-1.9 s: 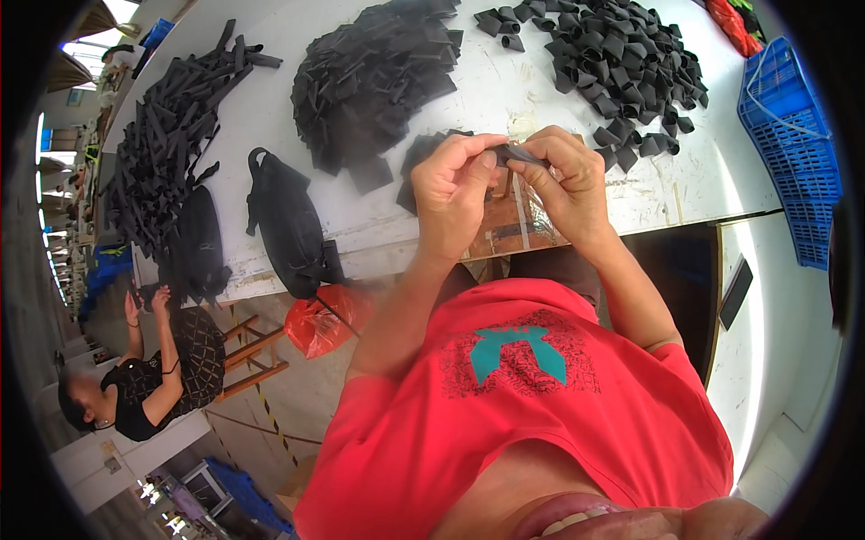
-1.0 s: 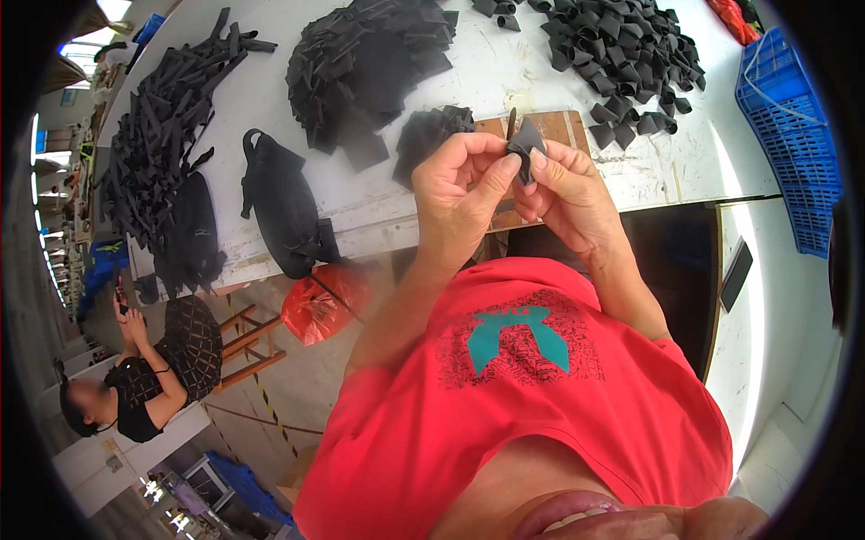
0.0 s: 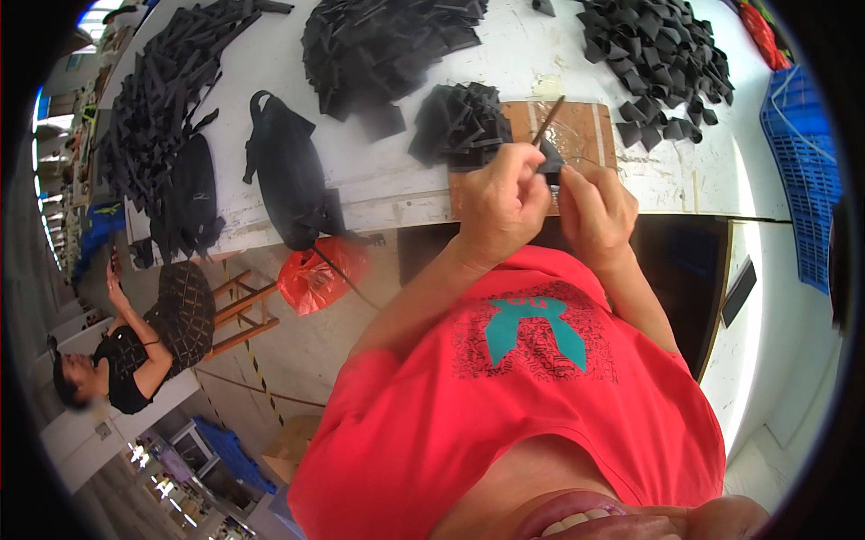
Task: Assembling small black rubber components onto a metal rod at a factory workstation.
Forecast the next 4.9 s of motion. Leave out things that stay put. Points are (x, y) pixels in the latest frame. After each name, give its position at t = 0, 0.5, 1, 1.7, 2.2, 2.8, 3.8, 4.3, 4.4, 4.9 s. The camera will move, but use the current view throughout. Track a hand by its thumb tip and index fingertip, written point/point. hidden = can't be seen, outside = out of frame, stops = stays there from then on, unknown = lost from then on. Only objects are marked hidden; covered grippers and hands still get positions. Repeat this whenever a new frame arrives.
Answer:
small black fabric piece: hidden (362, 120) (467, 176) (494, 185) (500, 167) (524, 171) (546, 130) (546, 118) (554, 126) (530, 108)
left hand: (534, 172)/(535, 161) (367, 127)/(358, 130) (453, 194)/(448, 184) (480, 182)/(483, 181) (487, 175)/(485, 175) (498, 174)/(499, 164) (533, 117)/(536, 91) (550, 114)/(548, 81) (555, 115)/(556, 93) (495, 101)/(499, 93)
right hand: (570, 181)/(570, 172) (633, 116)/(629, 109) (472, 152)/(460, 165) (494, 168)/(490, 163) (509, 169)/(507, 165) (538, 170)/(525, 169) (553, 93)/(553, 123) (580, 126)/(586, 105) (557, 144)/(572, 108) (553, 125)/(564, 118)

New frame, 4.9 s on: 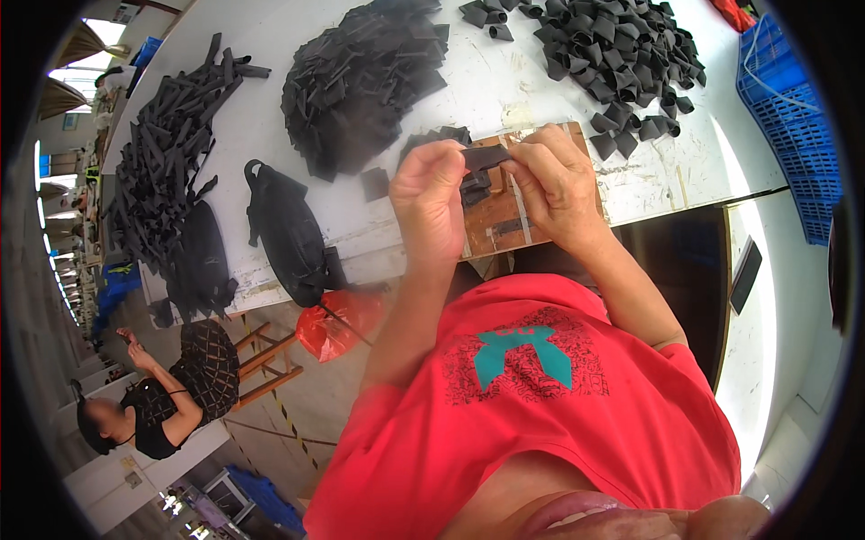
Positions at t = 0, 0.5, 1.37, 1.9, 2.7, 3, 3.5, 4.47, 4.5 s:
small black fabric piece: (484, 157) (529, 149) (498, 202) (506, 212) hidden hidden hidden hidden hidden
small black fabric piece: (374, 184) (374, 184) (374, 184) (374, 184) (380, 185) (375, 182) (479, 218) (477, 204) (478, 203)
left hand: (450, 157)/(452, 148) (512, 187)/(492, 154) (503, 214)/(490, 214) (499, 215)/(488, 214) (372, 184)/(359, 180) (370, 185)/(370, 188) (439, 223)/(451, 219) (474, 216)/(468, 216) (474, 216)/(469, 216)
right hand: (510, 167)/(518, 159) (548, 167)/(548, 182) (502, 210)/(506, 207) (513, 220)/(515, 215) (618, 145)/(606, 146) (507, 229)/(502, 226) (478, 195)/(471, 204) (487, 209)/(488, 209) (486, 209)/(487, 209)

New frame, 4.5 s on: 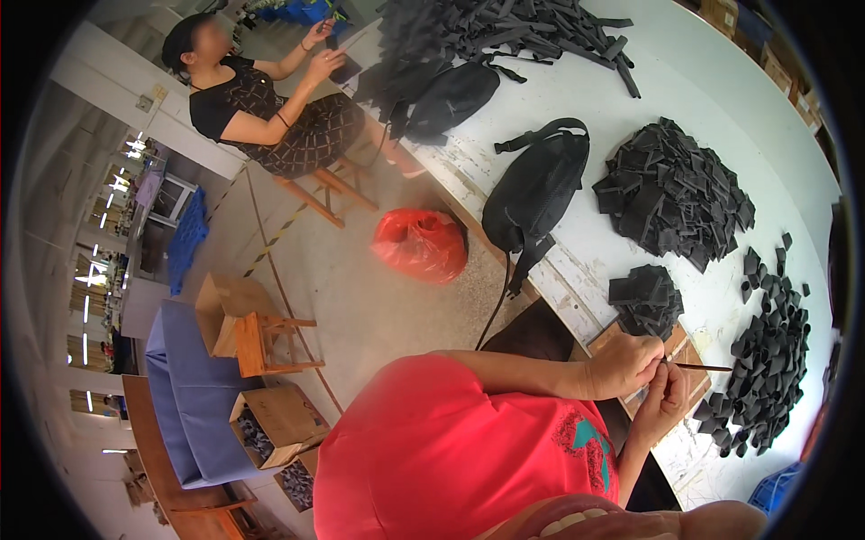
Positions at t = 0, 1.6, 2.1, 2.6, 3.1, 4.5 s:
small black fabric piece: (666, 360) (705, 369) (716, 353) (710, 362) (711, 361) hidden
left hand: (655, 362)/(655, 359) (706, 357)/(715, 345) (712, 326)/(713, 326) (707, 362)/(719, 353) (706, 359)/(714, 356) (614, 305)/(623, 304)
right hand: (662, 368)/(661, 368) (720, 369)/(711, 365) (704, 374)/(719, 373) (700, 377)/(711, 375) (706, 372)/(709, 373) (659, 371)/(643, 368)

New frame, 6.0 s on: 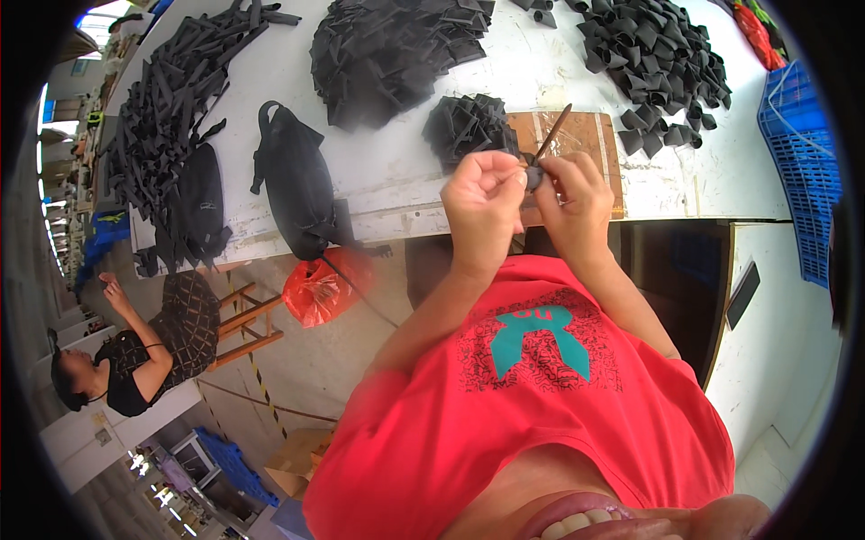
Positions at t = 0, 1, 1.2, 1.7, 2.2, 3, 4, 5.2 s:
small black fabric piece: (531, 177) (555, 129) (559, 125) (537, 127) (534, 121) hidden hidden hidden
left hand: (517, 178)/(512, 163) (539, 115)/(524, 83) (555, 114)/(553, 97) (503, 113)/(507, 109) (542, 124)/(533, 115) (499, 155)/(493, 148) (490, 133)/(487, 131) (536, 188)/(542, 188)
right hand: (540, 177)/(543, 167) (565, 110)/(560, 124) (557, 143)/(569, 110) (557, 130)/(562, 117) (554, 129)/(563, 123) (576, 165)/(559, 181) (552, 189)/(542, 202) (562, 179)/(554, 178)

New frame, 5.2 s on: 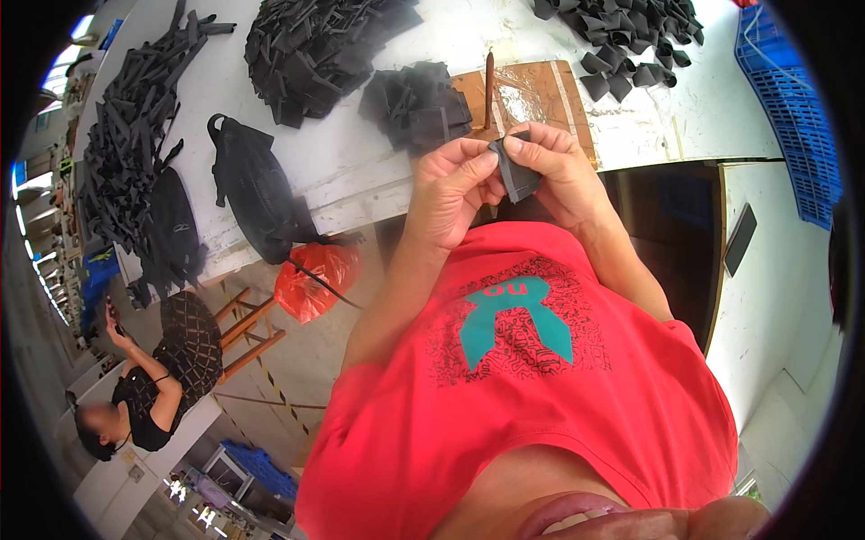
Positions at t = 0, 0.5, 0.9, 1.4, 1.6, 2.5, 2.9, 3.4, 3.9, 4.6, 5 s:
small black fabric piece: (515, 167) (492, 154) (495, 144) (483, 81) (496, 86) (466, 84) (465, 80) (499, 83) (551, 1) hidden hidden
left hand: (485, 153)/(493, 151) (491, 160)/(489, 157) (488, 153)/(481, 141) (456, 79)/(463, 66) (479, 90)/(457, 55) (437, 87)/(439, 74) (447, 90)/(445, 70) (475, 75)/(484, 62) (428, 74)/(428, 71) (441, 120)/(432, 122) (458, 132)/(460, 129)
right hand: (512, 139)/(505, 138) (503, 160)/(504, 153) (510, 139)/(509, 144) (481, 43)/(492, 79) (496, 54)/(497, 81) (489, 89)/(497, 78) (491, 85)/(496, 75) (489, 98)/(500, 85) (530, 29)/(530, 34) (515, 137)/(510, 157) (471, 145)/(475, 128)

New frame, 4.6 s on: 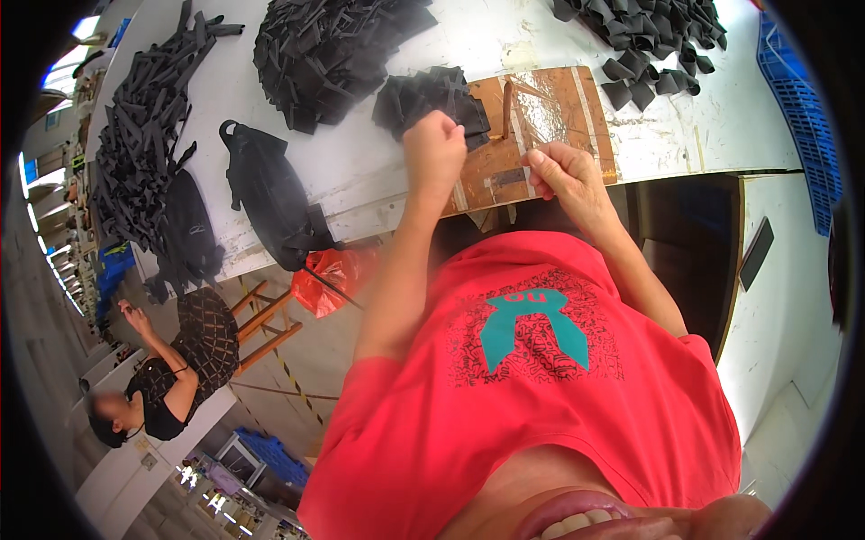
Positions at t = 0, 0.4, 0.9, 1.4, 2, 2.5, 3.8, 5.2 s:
small black fabric piece: hidden (482, 150) (501, 156) (509, 170) (498, 104) (483, 104) (496, 100) (520, 73)
left hand: (459, 128)/(450, 129) (475, 149)/(477, 145) (488, 164)/(475, 143) (474, 160)/(474, 123) (488, 97)/(469, 50) (442, 110)/(442, 92) (497, 120)/(486, 94) (415, 102)/(412, 99)
right hand: (534, 152)/(529, 171) (489, 165)/(493, 146) (517, 147)/(516, 142) (522, 128)/(522, 157) (522, 89)/(524, 79) (510, 112)/(519, 95) (527, 101)/(516, 81) (545, 67)/(538, 53)

